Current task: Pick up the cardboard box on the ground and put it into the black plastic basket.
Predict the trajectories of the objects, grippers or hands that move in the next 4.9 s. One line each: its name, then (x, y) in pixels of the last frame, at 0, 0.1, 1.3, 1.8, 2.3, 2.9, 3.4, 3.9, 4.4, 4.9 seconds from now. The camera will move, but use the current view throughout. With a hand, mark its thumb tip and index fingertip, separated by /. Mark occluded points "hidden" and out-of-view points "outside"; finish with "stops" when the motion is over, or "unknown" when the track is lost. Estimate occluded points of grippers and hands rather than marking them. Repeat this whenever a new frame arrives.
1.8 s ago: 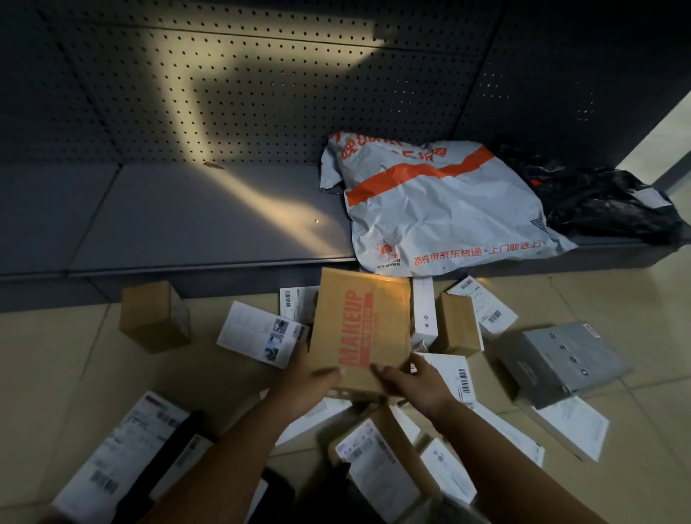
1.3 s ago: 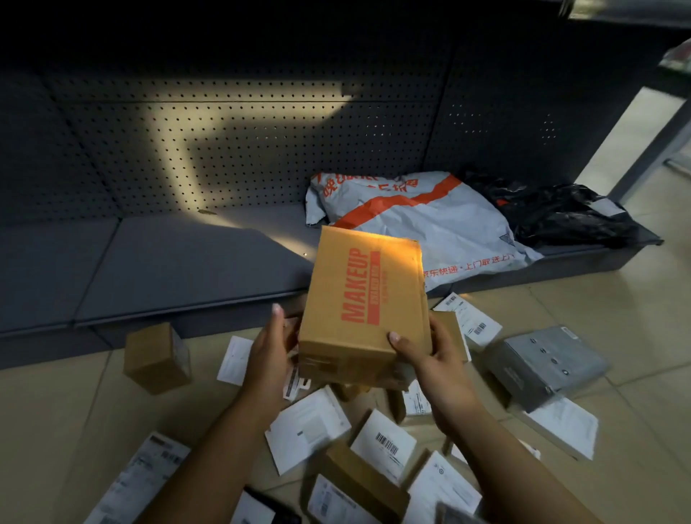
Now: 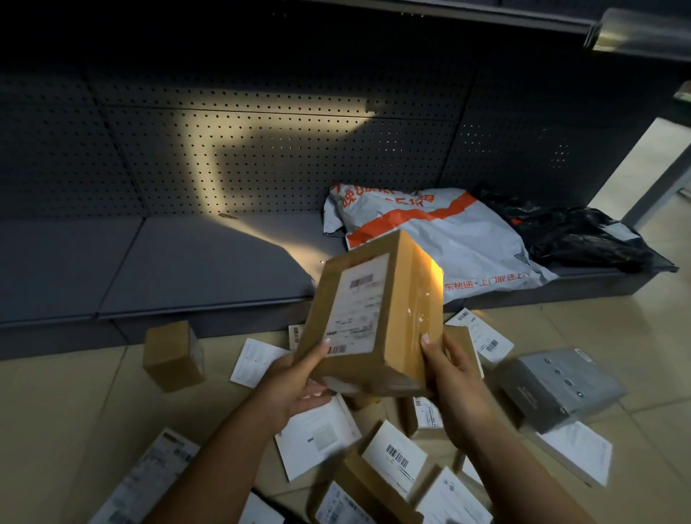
brown MAKEUP cardboard box: (373, 316) (364, 320) (221, 384) (229, 399) (221, 409) (227, 403) (248, 396) (245, 410) (247, 410) (235, 418)
left hand: (333, 341)/(329, 350) (328, 347)/(323, 345) outside outside outside/(133, 497) (193, 433)/(187, 409) (201, 432)/(196, 404) outside/(108, 520) outside/(103, 513) outside/(35, 490)
right hand: (420, 333)/(432, 323) (419, 334)/(418, 327) (242, 390)/(261, 367) (243, 403)/(264, 379) (238, 413)/(261, 381) (260, 393)/(261, 378) (270, 400)/(283, 377) (262, 409)/(273, 385) (265, 409)/(276, 386) (254, 414)/(265, 391)

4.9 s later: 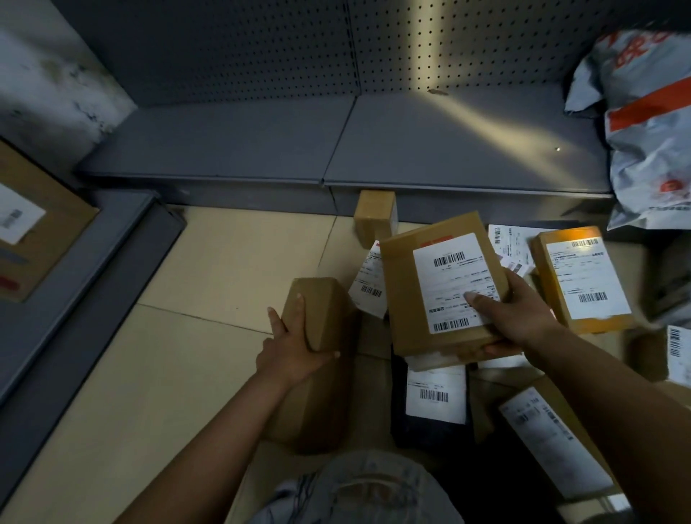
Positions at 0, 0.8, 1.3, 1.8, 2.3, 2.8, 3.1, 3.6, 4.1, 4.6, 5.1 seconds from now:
brown MAKEUP cardboard box: (445, 290) (477, 196) hidden hidden hidden hidden hidden hidden hidden hidden hidden
long narrow cardboard box: (313, 362) (292, 250) hidden hidden hidden hidden hidden hidden hidden hidden hidden
left hand: (342, 348)/(296, 293) (335, 244)/(282, 180) unknown
right hand: (468, 291)/(479, 274) (513, 222)/(542, 187) unknown

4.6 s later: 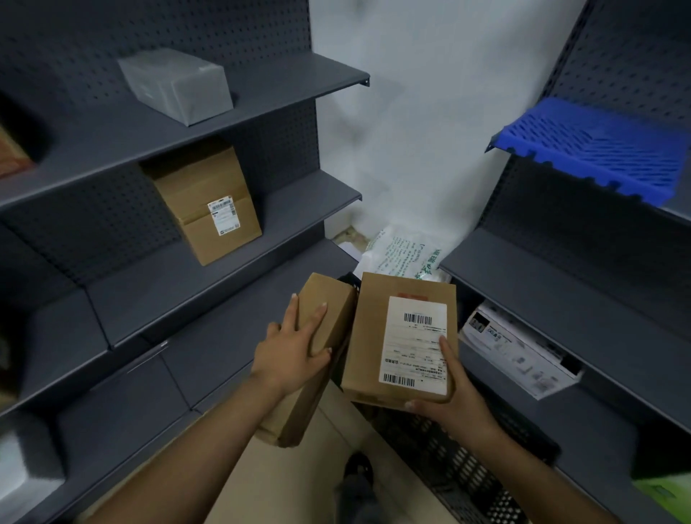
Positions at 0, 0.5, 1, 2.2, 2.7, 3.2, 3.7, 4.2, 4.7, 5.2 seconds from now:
brown MAKEUP cardboard box: (402, 340) (380, 254) (402, 287) (400, 355) (370, 321) (343, 312) (342, 330) (344, 335) (348, 338) (346, 341)
long narrow cardboard box: (307, 359) (303, 264) (345, 263) (373, 364) stops
left hand: (333, 346)/(325, 298) (323, 257)/(320, 222) (358, 262)/(369, 239) (389, 339)/(393, 350) (362, 313)/(366, 314) (332, 310)/(336, 308) (330, 336)/(334, 331) (330, 340)/(348, 325) (329, 346)/(349, 331) (328, 350)/(346, 333)
right hand: (410, 412)/(439, 339) (380, 309)/(409, 260) (377, 331)/(427, 308) (395, 375)/(421, 370) (374, 339)/(390, 331) (342, 335)/(359, 322) (351, 349)/(357, 344) (360, 349)/(369, 342) (367, 361)/(388, 348) (370, 366)/(391, 352)

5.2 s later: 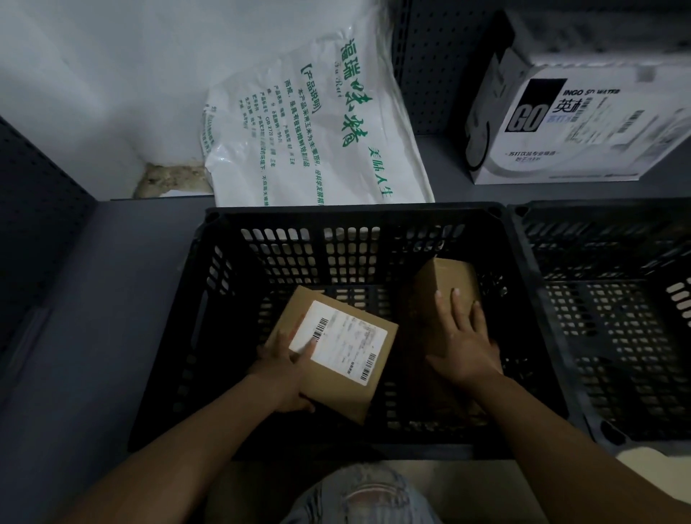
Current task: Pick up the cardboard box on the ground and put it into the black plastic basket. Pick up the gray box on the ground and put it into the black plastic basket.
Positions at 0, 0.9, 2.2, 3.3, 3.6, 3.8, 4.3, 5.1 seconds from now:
brown MAKEUP cardboard box: (333, 352) (295, 318) (308, 323) (295, 317) (291, 315) (293, 315) (322, 210) hidden
long narrow cardboard box: (445, 337) (445, 339) (453, 325) (465, 329) (463, 328) (464, 327) (508, 310) (508, 310)
left hand: (310, 408)/(311, 335) (301, 367)/(312, 301) (449, 306)/(407, 268) (333, 388)/(310, 320) (328, 389)/(310, 323) (327, 360)/(305, 312) (545, 229)/(482, 152) unknown
right hand: (425, 355)/(442, 289) (425, 354)/(439, 290) (451, 309)/(443, 288) (446, 390)/(447, 323) (448, 390)/(450, 323) (444, 387)/(451, 322) (648, 274)/(636, 176) unknown

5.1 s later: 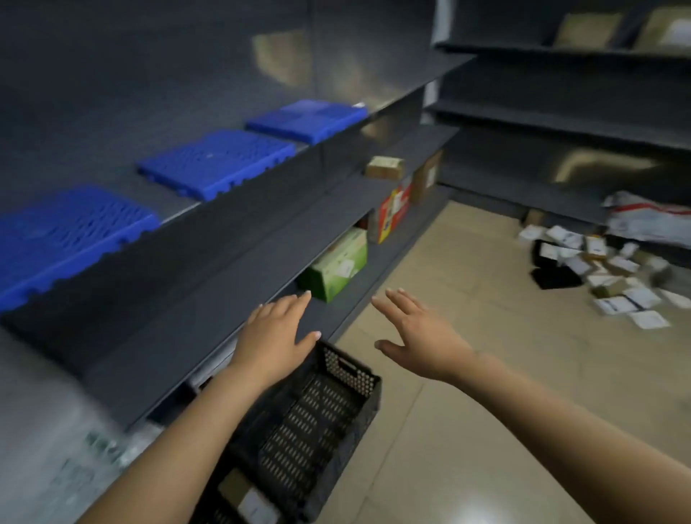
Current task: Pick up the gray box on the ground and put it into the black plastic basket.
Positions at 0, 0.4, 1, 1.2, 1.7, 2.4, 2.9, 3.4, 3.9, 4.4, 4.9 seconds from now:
gray box: (651, 265) (651, 265) (651, 265) (651, 265) (651, 265) (651, 265) (651, 265) (651, 265) (651, 265) (689, 257) outside
left hand: (320, 326)/(308, 283) (559, 248)/(551, 211) (677, 190)/(678, 167) (684, 169)/(689, 151) outside outside outside outside (670, 242)/(660, 234) (666, 246)/(653, 240) outside
right hand: (373, 339)/(371, 290) (623, 272)/(634, 230) outside outside outside outside outside outside (680, 267)/(675, 253) (679, 263)/(674, 251) outside

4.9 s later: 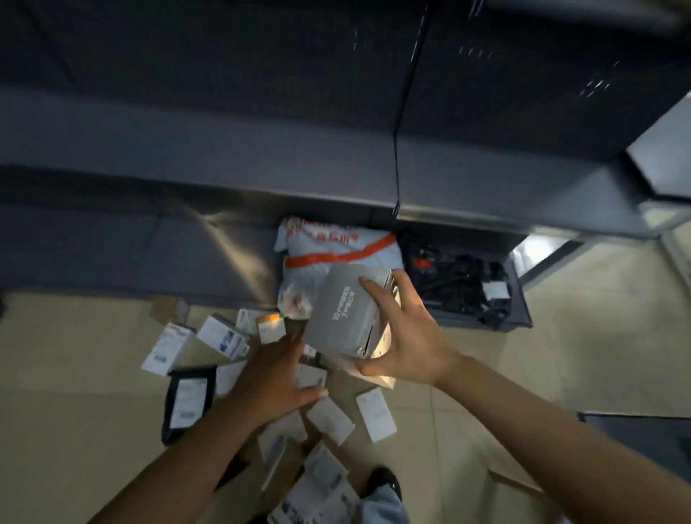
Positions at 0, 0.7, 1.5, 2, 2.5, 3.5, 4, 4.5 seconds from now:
gray box: (351, 319) (301, 302) hidden hidden hidden hidden hidden hidden

